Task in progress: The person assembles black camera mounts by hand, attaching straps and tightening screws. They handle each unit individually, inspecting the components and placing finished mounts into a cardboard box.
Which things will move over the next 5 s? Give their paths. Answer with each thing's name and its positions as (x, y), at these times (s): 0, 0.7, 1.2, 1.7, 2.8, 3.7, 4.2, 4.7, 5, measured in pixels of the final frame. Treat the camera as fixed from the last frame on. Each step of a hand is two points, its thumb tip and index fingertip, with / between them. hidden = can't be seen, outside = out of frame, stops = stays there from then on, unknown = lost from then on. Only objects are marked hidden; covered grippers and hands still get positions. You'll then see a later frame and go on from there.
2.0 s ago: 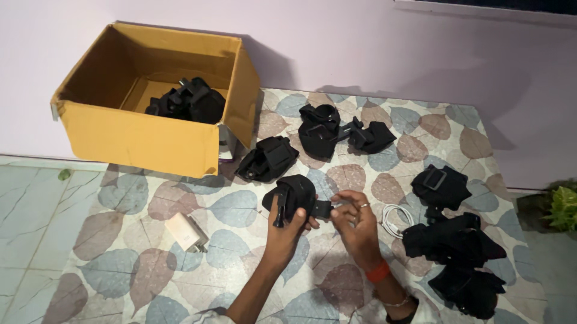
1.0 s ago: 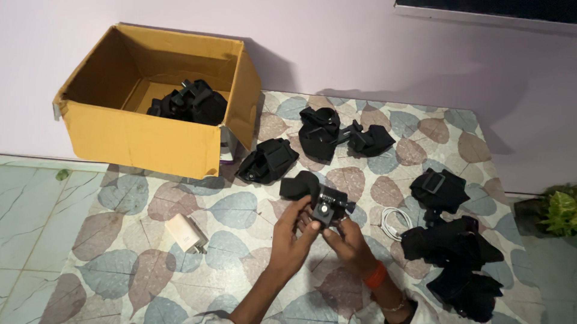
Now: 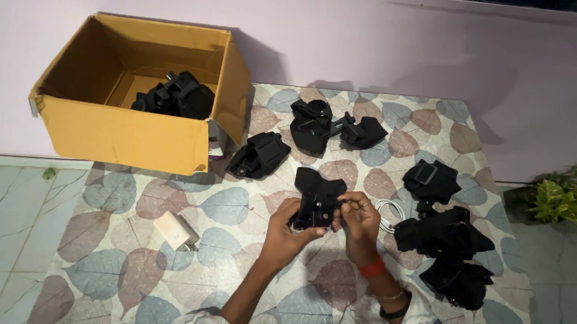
black camera mount with strap: (316, 200) (315, 200) (316, 201) (315, 201) (317, 201) (315, 220) (318, 212) (323, 210) (315, 209)
left hand: (325, 234)/(318, 212) (317, 224)/(316, 211) (322, 228)/(318, 214) (321, 228)/(319, 211) (320, 224)/(316, 212) (292, 202)/(317, 218) (311, 217)/(316, 200) (306, 221)/(301, 180) (313, 221)/(313, 201)
right hand: (344, 205)/(340, 200) (332, 209)/(333, 201) (336, 209)/(336, 201) (338, 209)/(339, 204) (335, 206)/(335, 201) (300, 242)/(327, 192) (327, 215)/(328, 216) (333, 211)/(338, 205) (325, 218)/(324, 209)

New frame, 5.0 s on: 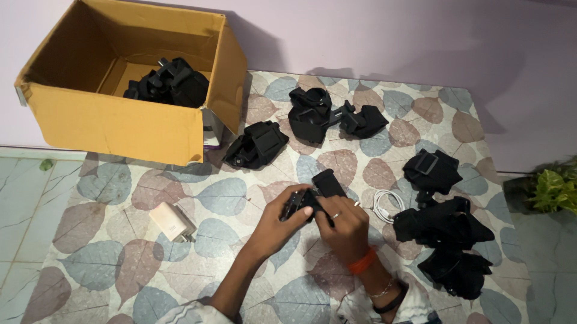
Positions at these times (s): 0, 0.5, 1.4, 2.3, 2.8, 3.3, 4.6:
black camera mount with strap: (312, 199) (297, 188) (308, 201) (299, 204) (304, 212) (316, 213) (309, 190)
left hand: (311, 211)/(310, 190) (281, 189)/(280, 173) (270, 184)/(301, 190) (259, 183)/(310, 198) (271, 192)/(314, 223) (275, 187)/(292, 184) (298, 197)/(299, 180)
right hand: (322, 208)/(321, 198) (314, 206)/(317, 196) (327, 210)/(321, 210) (311, 211)/(308, 205) (309, 221)/(311, 199) (327, 205)/(322, 188) (325, 203)/(333, 194)

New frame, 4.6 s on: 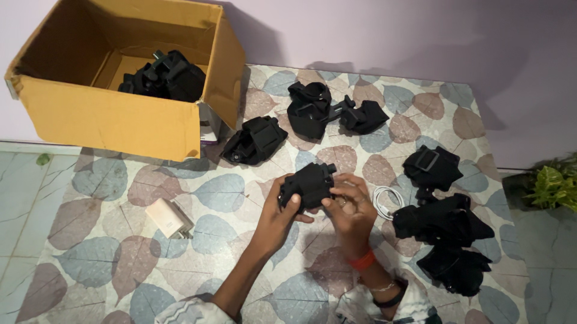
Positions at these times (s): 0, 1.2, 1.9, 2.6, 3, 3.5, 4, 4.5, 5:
black camera mount with strap: (307, 187) (307, 186) (304, 186) (302, 192) (303, 188) (300, 190) (308, 204) (302, 196) (300, 195)
left hand: (297, 194)/(298, 177) (287, 187)/(302, 178) (293, 191)/(298, 184) (287, 187)/(297, 186) (295, 193)/(298, 181) (307, 212)/(290, 173) (301, 219)/(300, 190) (309, 217)/(294, 181) (308, 215)/(295, 181)
right hand: (323, 200)/(331, 191) (326, 195)/(331, 183) (313, 202)/(334, 160) (306, 211)/(334, 162) (311, 205)/(317, 178) (331, 193)/(331, 173) (340, 188)/(330, 188) (334, 187)/(326, 185) (332, 185)/(325, 184)

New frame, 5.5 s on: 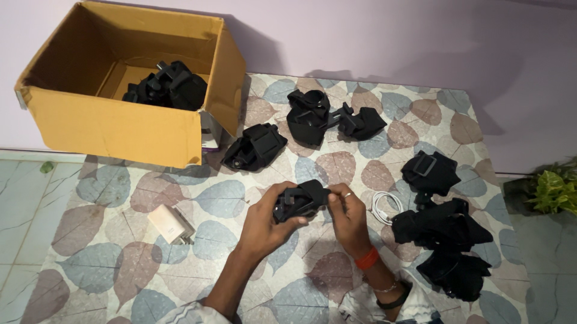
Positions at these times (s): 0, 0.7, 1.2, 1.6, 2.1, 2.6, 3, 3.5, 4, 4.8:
black camera mount with strap: (300, 202) (306, 211) (320, 200) (309, 217) (296, 197) (305, 208) (305, 213) (306, 217) (307, 219) (306, 221)
left hand: (308, 222)/(294, 186) (310, 230)/(298, 184) (306, 219)/(301, 189) (313, 223)/(312, 189) (303, 205)/(283, 176) (314, 221)/(309, 193) (315, 224)/(303, 182) (316, 229)/(309, 192) stops
right hand: (331, 195)/(325, 194) (306, 229)/(311, 196) (346, 194)/(323, 192) (329, 206)/(308, 202) (319, 209)/(315, 190) (320, 207)/(317, 190) (328, 201)/(327, 188) (335, 202)/(329, 197) (340, 201)/(330, 202) (334, 202)/(328, 207)

